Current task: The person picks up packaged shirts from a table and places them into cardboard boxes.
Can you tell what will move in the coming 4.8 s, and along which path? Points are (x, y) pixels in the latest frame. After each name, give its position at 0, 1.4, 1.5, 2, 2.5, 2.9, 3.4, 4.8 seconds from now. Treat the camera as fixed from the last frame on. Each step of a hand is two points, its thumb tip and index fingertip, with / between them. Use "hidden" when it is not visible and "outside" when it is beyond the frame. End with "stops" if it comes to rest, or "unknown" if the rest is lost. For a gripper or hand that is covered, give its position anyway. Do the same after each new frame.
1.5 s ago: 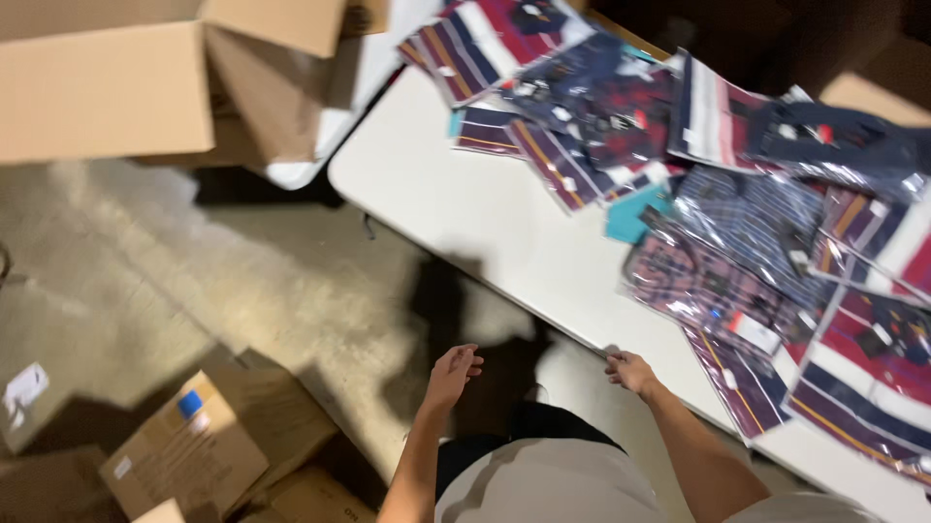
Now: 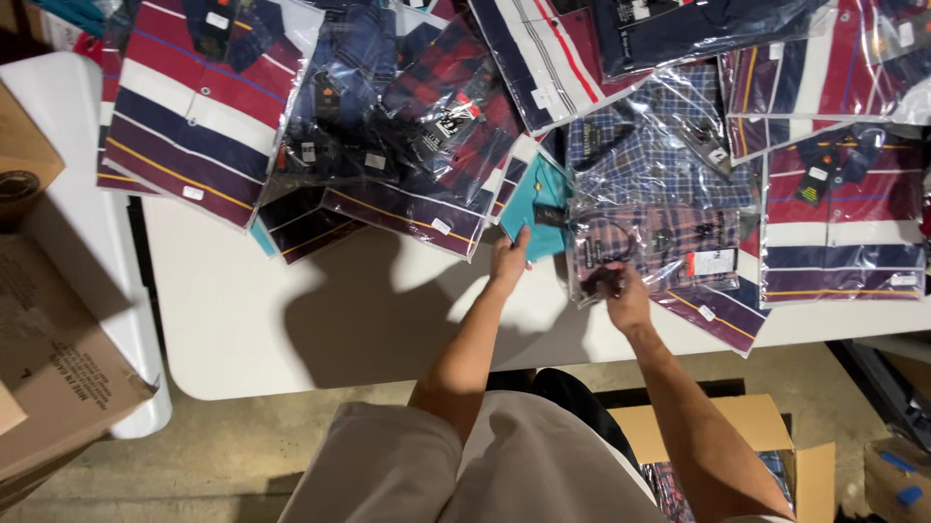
teal polo shirt in plastic bag: (535, 206) (715, 422) (730, 443) outside outside outside outside outside
left hand: (527, 228)/(527, 247) (618, 406)/(596, 383) (627, 402)/(596, 397) outside outside outside outside outside
right hand: (599, 282)/(610, 265) (784, 388)/(784, 376) (808, 417)/(809, 403) (509, 435)/(508, 407) outside outside outside outside

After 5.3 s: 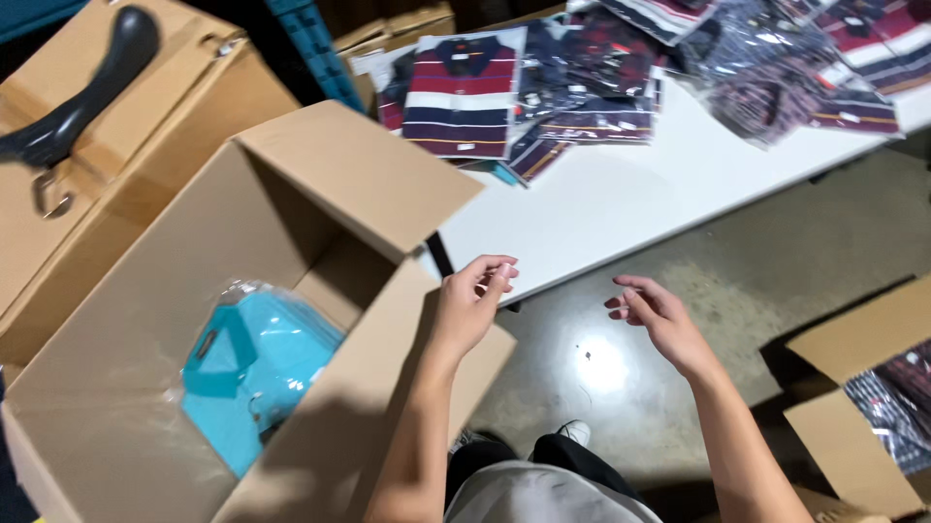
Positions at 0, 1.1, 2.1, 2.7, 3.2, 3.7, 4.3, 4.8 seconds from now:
blue plaid shirt in plastic bag: (749, 44) (749, 44) (747, 35) (780, 17) (753, 40) (708, 64) (691, 57) (823, 34)
left hand: (503, 269)/(513, 263) (611, 196)/(615, 201) (678, 106)/(674, 120) (727, 80)/(718, 99) (699, 79)/(692, 78) (650, 100)/(625, 100) (646, 85)/(610, 116) (762, 55)/(739, 67)
right hand: (626, 291)/(614, 279) (702, 223)/(690, 223) (776, 56)/(781, 71) (801, 28)/(797, 54) (768, 140)/(741, 140) (763, 38)/(742, 69) (740, 82)/(731, 86) (862, 78)/(851, 88)

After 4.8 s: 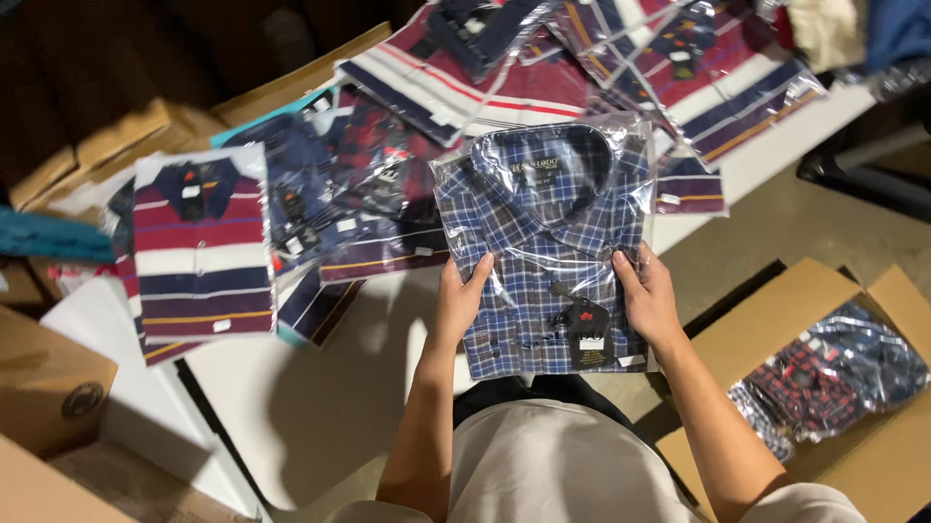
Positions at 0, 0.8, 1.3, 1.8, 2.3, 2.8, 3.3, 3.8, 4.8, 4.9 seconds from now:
blue plaid shirt in plastic bag: (547, 250) outside outside outside outside (796, 443) (746, 427) (761, 433) stops
left hand: (492, 258)/(482, 249) (854, 279)/(837, 261) outside outside (911, 416)/(904, 417) (796, 419)/(794, 413) (748, 399)/(741, 395) (808, 377)/(791, 372) (879, 413)/(886, 413) (875, 402)/(881, 399)
right hand: (621, 256)/(614, 262) (899, 385)/(886, 373) outside outside/(922, 469) (883, 484)/(854, 483) (737, 444)/(729, 444) (711, 428)/(705, 435) (757, 390)/(752, 382) (749, 326)/(735, 329) (735, 297)/(720, 303)

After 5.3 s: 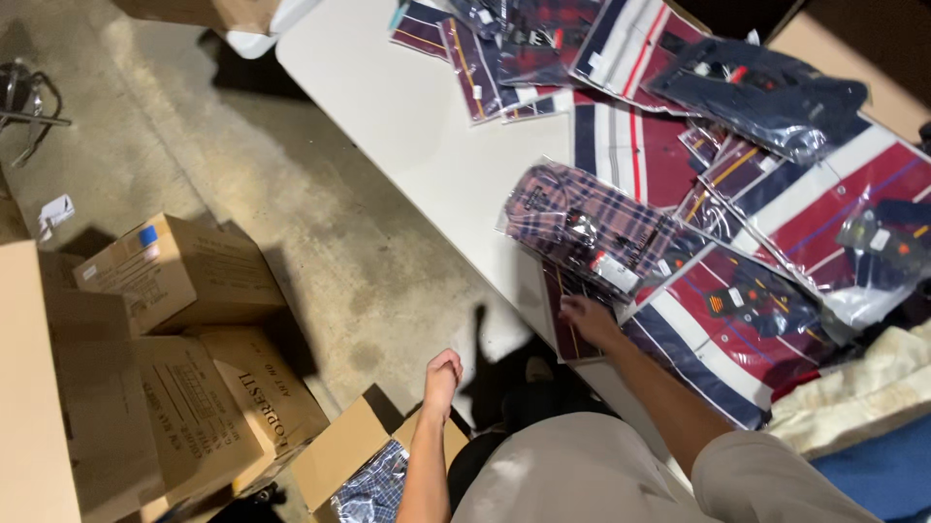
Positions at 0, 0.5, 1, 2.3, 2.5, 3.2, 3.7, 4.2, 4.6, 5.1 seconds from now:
burgundy, white and navy striped polo in plastic bag: (720, 331) (720, 331) (734, 328) (539, 292) (514, 293) (304, 216) (85, 261) outside outside outside
left hand: (453, 369)/(458, 369) (489, 358)/(502, 355) (503, 352)/(519, 349) (492, 328)/(484, 307) (460, 341)/(452, 316) (207, 301)/(222, 299) (4, 369)/(32, 353) outside outside outside
right hand: (561, 305)/(560, 299) (649, 273)/(667, 270) (650, 362)/(660, 314) (596, 275)/(606, 253) (567, 261)/(567, 249) (368, 188)/(372, 182) (171, 195)/(177, 189) outside outside outside

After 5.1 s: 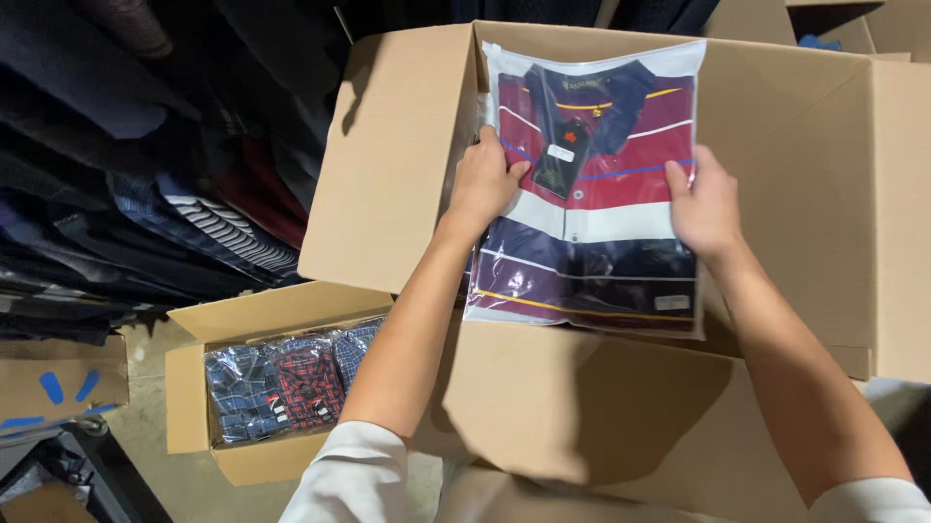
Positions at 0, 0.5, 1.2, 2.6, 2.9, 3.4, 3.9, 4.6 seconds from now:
burgundy, white and navy striped polo in plastic bag: (589, 192) (548, 203) (555, 191) hidden hidden hidden hidden hidden
left hand: (524, 168)/(497, 149) (524, 212)/(512, 164) (694, 175)/(701, 177) outside outside outside outside outside
right hand: (670, 164)/(674, 159) (593, 202)/(611, 203) (638, 216)/(640, 232) outside outside outside outside outside

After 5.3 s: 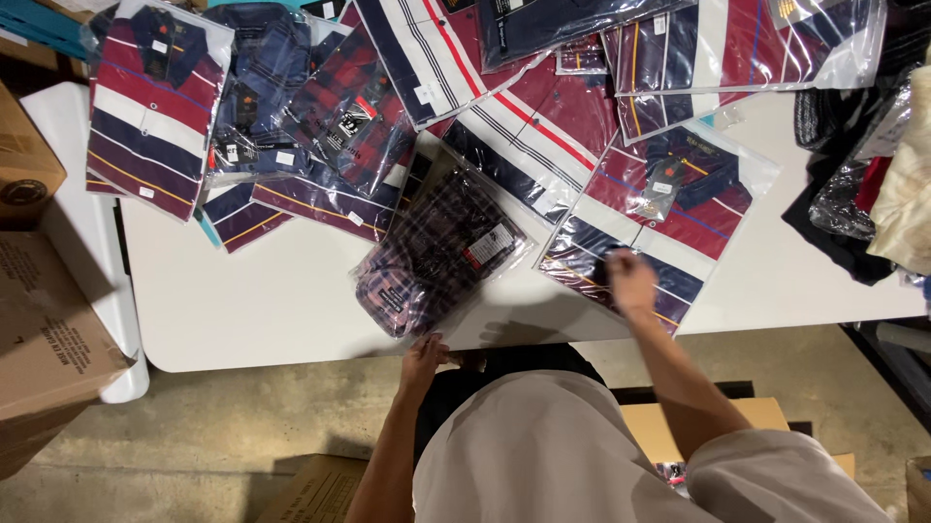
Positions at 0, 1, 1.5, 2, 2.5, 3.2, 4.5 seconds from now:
burgundy, white and navy striped polo in plastic bag: (655, 225) (676, 240) (717, 247) (717, 247) (717, 247) (717, 247) hidden
teal polo shirt in plastic bag: hidden (645, 161) (645, 161) (683, 108) (724, 130) (119, 421) outside
left hand: (435, 336)/(442, 334) (459, 332)/(467, 330) (455, 349)/(463, 347) (482, 327)/(486, 327) (509, 278)/(514, 278) (410, 279)/(411, 300) outside
right hand: (610, 263)/(609, 253) (717, 257)/(734, 261) (663, 197)/(669, 192) (656, 123)/(654, 137) (749, 153)/(736, 148) (541, 241)/(542, 237) outside

